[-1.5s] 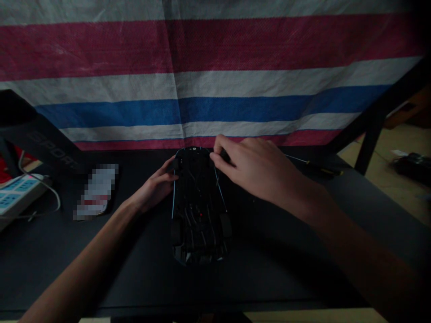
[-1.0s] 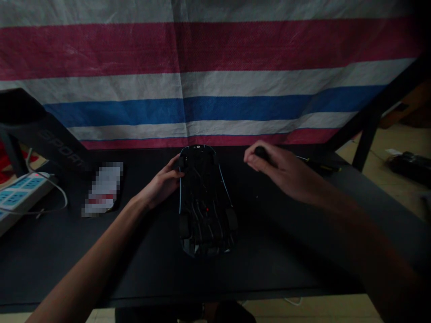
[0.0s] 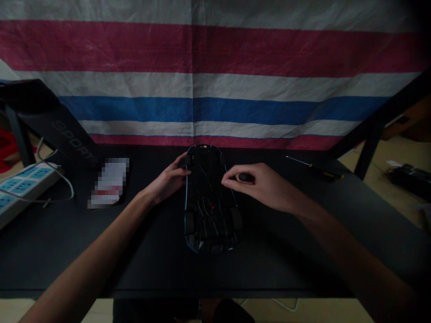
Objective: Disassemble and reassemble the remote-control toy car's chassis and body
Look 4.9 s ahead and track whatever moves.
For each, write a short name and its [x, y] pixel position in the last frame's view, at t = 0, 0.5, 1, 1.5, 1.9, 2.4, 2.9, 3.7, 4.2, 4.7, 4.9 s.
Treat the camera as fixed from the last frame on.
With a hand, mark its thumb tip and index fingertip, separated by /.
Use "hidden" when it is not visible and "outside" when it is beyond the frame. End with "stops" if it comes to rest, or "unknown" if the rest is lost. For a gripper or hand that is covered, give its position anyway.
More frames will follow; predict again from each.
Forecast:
black-handled screwdriver: [246, 179] [200, 172] [206, 146] [198, 155] [196, 158] [195, 158] [195, 159] [197, 159] [198, 159] [193, 163] [193, 161]
left hand: [191, 173]/[194, 153] [189, 176]/[195, 153] [191, 175]/[195, 153] [190, 173]/[194, 153] [190, 173]/[194, 154] [190, 173]/[195, 159] [190, 172]/[195, 161] [189, 171]/[195, 160] [190, 171]/[195, 161] [190, 169]/[192, 166] [191, 170]/[193, 166]
right hand: [221, 185]/[221, 188] [185, 182]/[185, 185] [192, 145]/[192, 155] [179, 154]/[188, 164] [181, 158]/[186, 166] [186, 159]/[181, 158] [183, 156]/[185, 158] [184, 158]/[184, 159] [184, 157]/[184, 157] [184, 161]/[173, 156] [181, 160]/[182, 157]

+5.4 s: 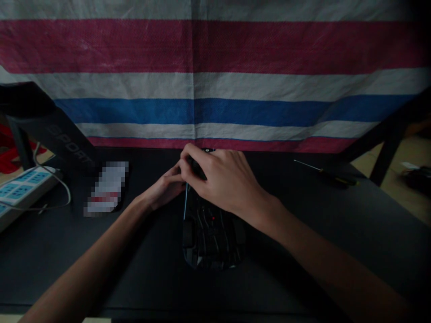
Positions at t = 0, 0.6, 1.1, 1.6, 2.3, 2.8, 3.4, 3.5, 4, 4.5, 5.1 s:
black-handled screwdriver: [195, 168] [264, 172] [249, 193] [248, 201] stops
left hand: [191, 177]/[196, 165] [190, 181]/[195, 158] [191, 177]/[196, 156] [184, 170]/[187, 154] [186, 176]/[190, 162] stops
right hand: [182, 164]/[184, 164] [247, 142]/[253, 164] [233, 179]/[237, 179] [257, 166]/[252, 171] [249, 172]/[243, 175] stops

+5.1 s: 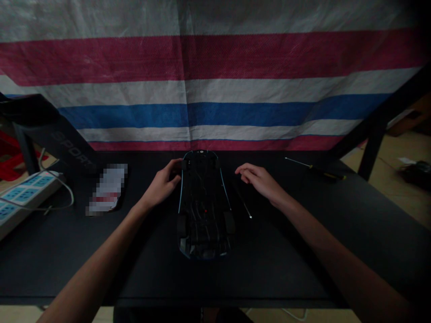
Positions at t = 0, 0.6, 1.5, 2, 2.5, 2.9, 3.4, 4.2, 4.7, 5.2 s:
black-handled screwdriver: [241, 197] [241, 197] [243, 176] [242, 169] [239, 169] [230, 164] stops
left hand: [183, 176]/[186, 162] [182, 176]/[186, 161] [192, 173]/[189, 156] stops
right hand: [240, 171]/[236, 175] [239, 172]/[234, 176] [238, 172]/[243, 166] [243, 164]/[254, 156] [237, 167]/[235, 159] [225, 161]/[221, 162] [225, 162]/[222, 162] [226, 162]/[220, 163] [226, 159]/[222, 161] [225, 163]/[220, 164]

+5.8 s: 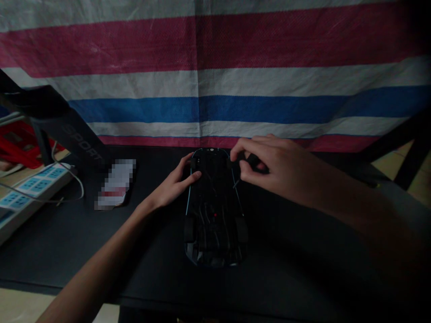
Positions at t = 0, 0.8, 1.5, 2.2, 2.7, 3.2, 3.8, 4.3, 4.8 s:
black-handled screwdriver: [248, 165] [247, 163] [250, 165] [248, 164] [245, 163] [242, 160] [276, 158] [251, 199] [252, 205]
left hand: [202, 172]/[197, 153] [202, 171]/[198, 152] [202, 171]/[197, 152] [201, 172]/[197, 153] [205, 171]/[198, 147] [239, 202]/[232, 183] [237, 200]/[231, 184] [238, 197]/[231, 186] [235, 186]/[229, 185]
right hand: [241, 162]/[235, 165] [236, 159]/[232, 160] [239, 165]/[233, 167] [237, 160]/[232, 164] [234, 157]/[228, 159] [230, 159]/[223, 160] [266, 151]/[255, 143] [237, 180]/[225, 179] [236, 181]/[225, 181]

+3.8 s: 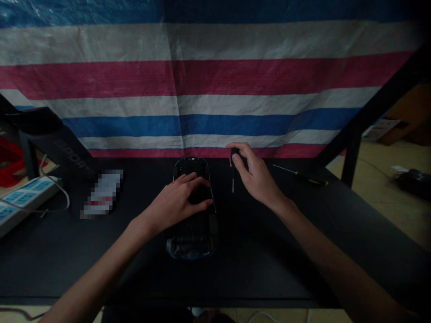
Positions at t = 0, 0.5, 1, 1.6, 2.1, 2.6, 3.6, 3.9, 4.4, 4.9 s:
black-handled screwdriver: [234, 164] [225, 200] [225, 206] [225, 206] [225, 206] [225, 206] [225, 206] [225, 206] [228, 200] [229, 187]
left hand: [212, 202]/[209, 189] [213, 199]/[209, 191] [212, 191]/[208, 190] [210, 193]/[211, 191] [210, 196]/[210, 193] [211, 190]/[208, 191] [215, 184]/[212, 187] [219, 187]/[214, 188] [222, 182]/[214, 186] [193, 166]/[194, 163]
right hand: [231, 159]/[224, 153] [215, 186]/[205, 186] [214, 187]/[206, 187] [214, 188]/[206, 188] [214, 187]/[205, 188] [214, 188]/[206, 188] [214, 189]/[208, 191] [215, 188]/[208, 189] [217, 183]/[212, 186] [223, 176]/[217, 175]

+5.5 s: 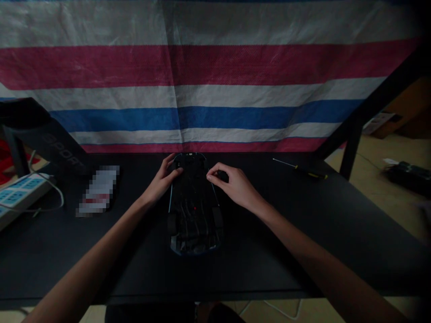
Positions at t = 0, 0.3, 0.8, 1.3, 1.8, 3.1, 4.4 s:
black-handled screwdriver: [223, 177] [233, 178] [214, 164] [169, 165] [169, 168] [165, 172] [168, 168]
left hand: [182, 168]/[177, 153] [182, 169]/[176, 155] [180, 174]/[181, 161] [181, 175]/[183, 161] [180, 175]/[183, 162] stops
right hand: [207, 176]/[207, 178] [221, 179]/[221, 180] [204, 148]/[208, 155] [167, 162]/[168, 168] [166, 166]/[168, 169] [165, 170]/[156, 171] [164, 165]/[161, 168]

